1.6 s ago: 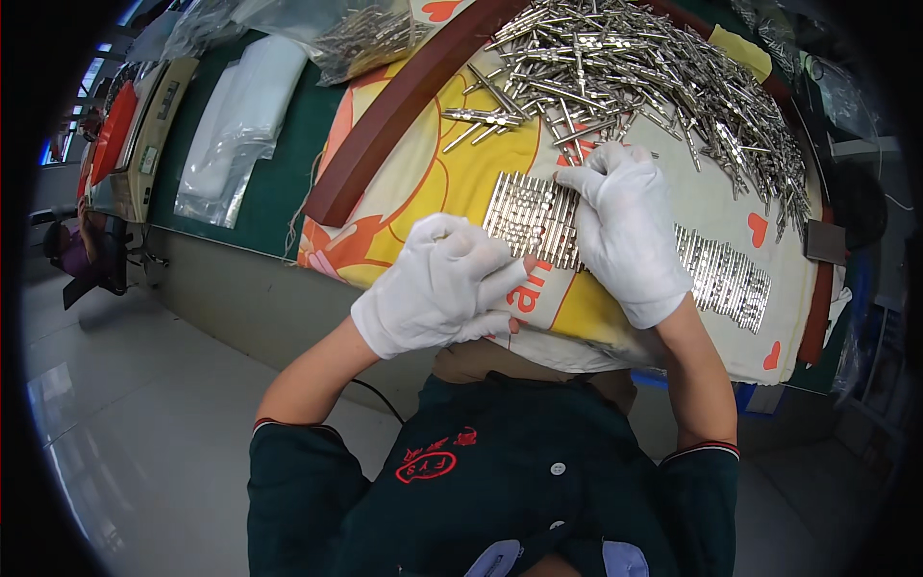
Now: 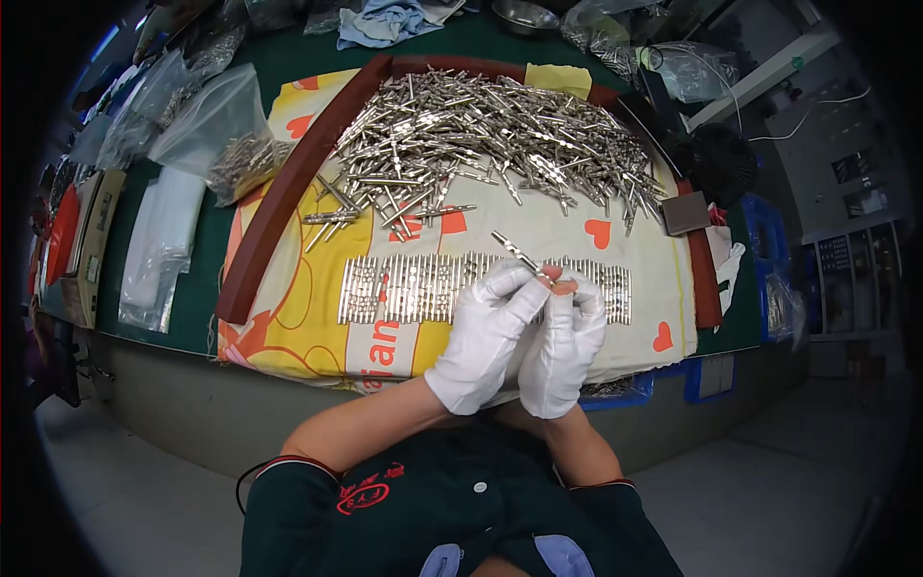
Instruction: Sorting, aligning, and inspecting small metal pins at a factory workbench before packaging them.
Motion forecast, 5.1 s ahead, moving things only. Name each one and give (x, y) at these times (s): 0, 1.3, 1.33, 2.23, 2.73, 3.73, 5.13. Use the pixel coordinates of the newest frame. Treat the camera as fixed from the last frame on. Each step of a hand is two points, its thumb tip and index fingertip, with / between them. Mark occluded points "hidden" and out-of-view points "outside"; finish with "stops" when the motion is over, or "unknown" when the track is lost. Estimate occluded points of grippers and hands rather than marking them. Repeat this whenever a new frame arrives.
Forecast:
single metal pin: (525, 260) (524, 219) (525, 220) (520, 222) (520, 221) (519, 224) (526, 233)
dark brown square block: (685, 213) (652, 218) (632, 221) (586, 230) (573, 231) (607, 243) (703, 240)
left hand: (535, 284)/(547, 280) (523, 247)/(529, 242) (522, 248)/(529, 243) (522, 248)/(524, 245) (522, 247)/(526, 242) (521, 249)/(521, 244) (523, 256)/(529, 253)
right hand: (550, 286)/(550, 284) (632, 241)/(670, 209) (616, 248)/(652, 210) (567, 248)/(593, 210) (562, 260)/(585, 213) (588, 261)/(621, 228) (690, 250)/(727, 231)

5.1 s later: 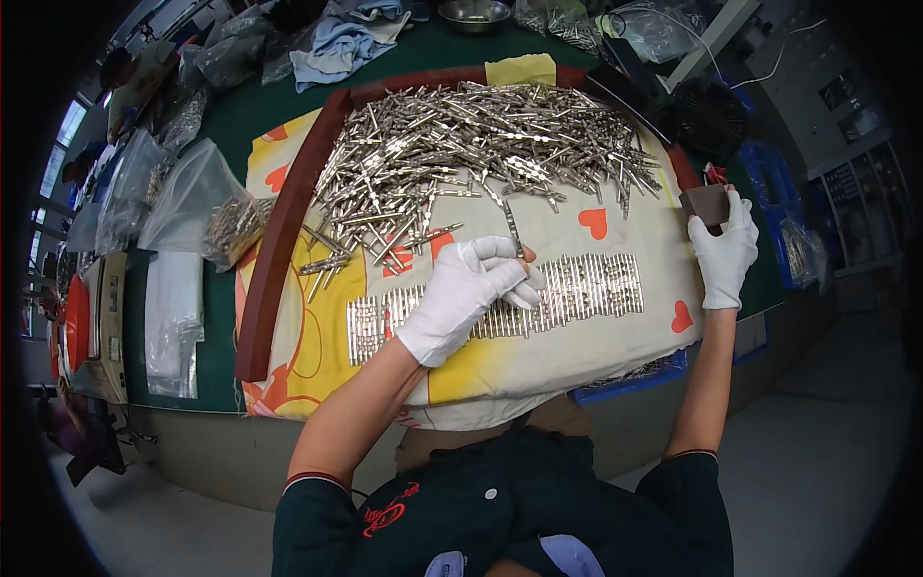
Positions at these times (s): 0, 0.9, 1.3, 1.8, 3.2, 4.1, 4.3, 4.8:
single metal pin: (516, 239) (523, 241) (522, 240) (529, 243) (352, 329) (340, 332) stops
dark brown square block: (707, 205) (694, 192) (684, 191) stops
left hand: (518, 264)/(525, 258) (520, 263)/(538, 259) (519, 262)/(538, 257) (529, 271)/(540, 254) (336, 349)/(335, 327) (329, 347)/(324, 326) stops
right hand: (695, 218)/(730, 189) (678, 210)/(715, 179) (678, 217)/(721, 186) (677, 242)/(710, 208) (418, 409)/(400, 318) (468, 403)/(471, 305) (455, 412)/(447, 310) (474, 393)/(441, 350)

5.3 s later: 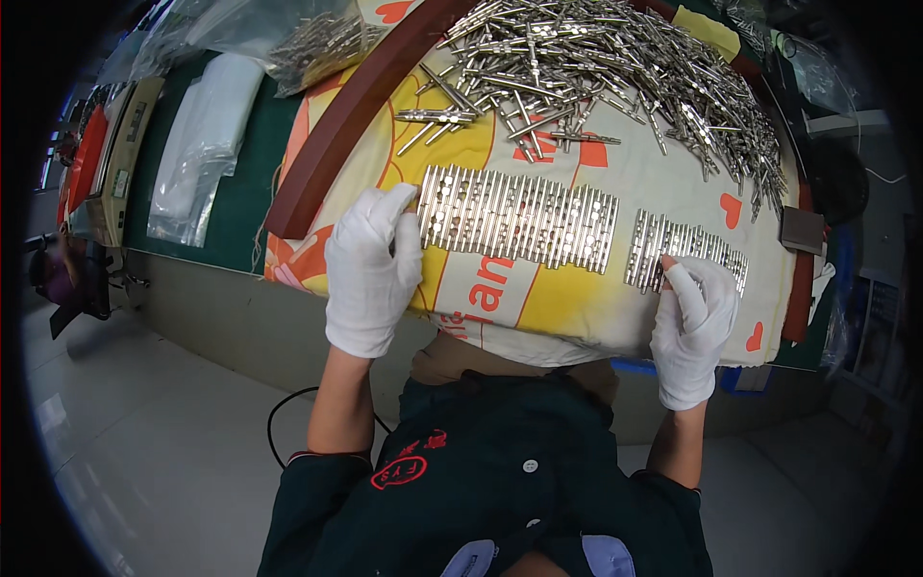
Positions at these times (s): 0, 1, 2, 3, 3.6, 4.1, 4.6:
bunch of aligned metal pins: (518, 218) (518, 218) (518, 218) (526, 223) (524, 218) (519, 209) (491, 167)
left hand: (405, 218)/(409, 194) (395, 216)/(404, 192) (398, 217)/(407, 194) (404, 221)/(410, 199) (409, 216)/(413, 196) (432, 194)/(427, 175) (479, 211)/(444, 188)
right hand: (668, 294)/(665, 261) (664, 293)/(665, 266) (641, 286)/(637, 259) (652, 247)/(640, 223) (643, 244)/(636, 229) (596, 242)/(602, 234) (518, 213)/(519, 211)

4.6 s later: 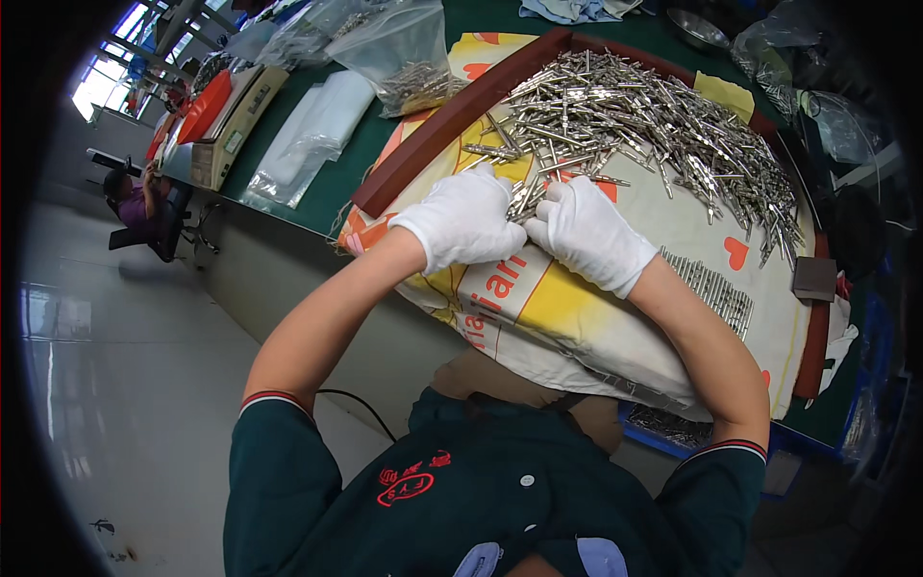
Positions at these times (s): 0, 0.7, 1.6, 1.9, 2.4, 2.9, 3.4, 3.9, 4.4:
bunch of aligned metal pins: (526, 199) (541, 194) (540, 192) (520, 205) (511, 184) (552, 200) (567, 203) (579, 216) hidden
left hand: (509, 227)/(488, 210) (522, 233)/(502, 195) (496, 210)/(494, 195) (490, 214)/(500, 200) (512, 207)/(515, 192) (566, 230)/(576, 194) (589, 235)/(594, 173) (592, 250)/(596, 168) (577, 257)/(583, 208)
right hand: (541, 236)/(542, 234) (560, 212)/(565, 208) (566, 205)/(567, 204) (566, 208)/(562, 202) (584, 202)/(572, 175) (567, 219)/(573, 198) (572, 227)/(575, 177) (556, 237)/(577, 169) (513, 224)/(525, 193)

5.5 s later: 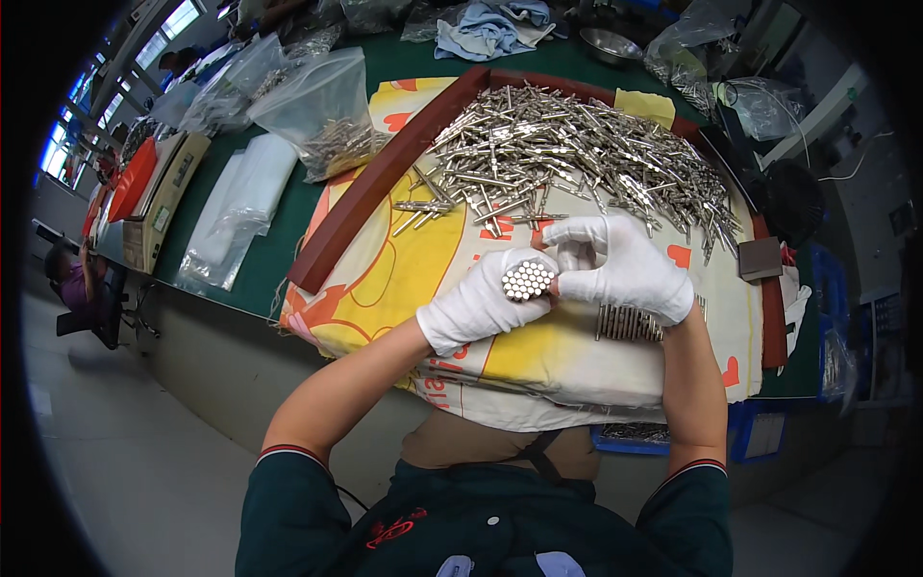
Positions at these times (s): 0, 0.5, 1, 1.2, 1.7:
right hand: (547, 291)/(533, 246) (545, 311)/(527, 252) (554, 287)/(534, 243) (554, 287)/(534, 240) (552, 271)/(548, 224)

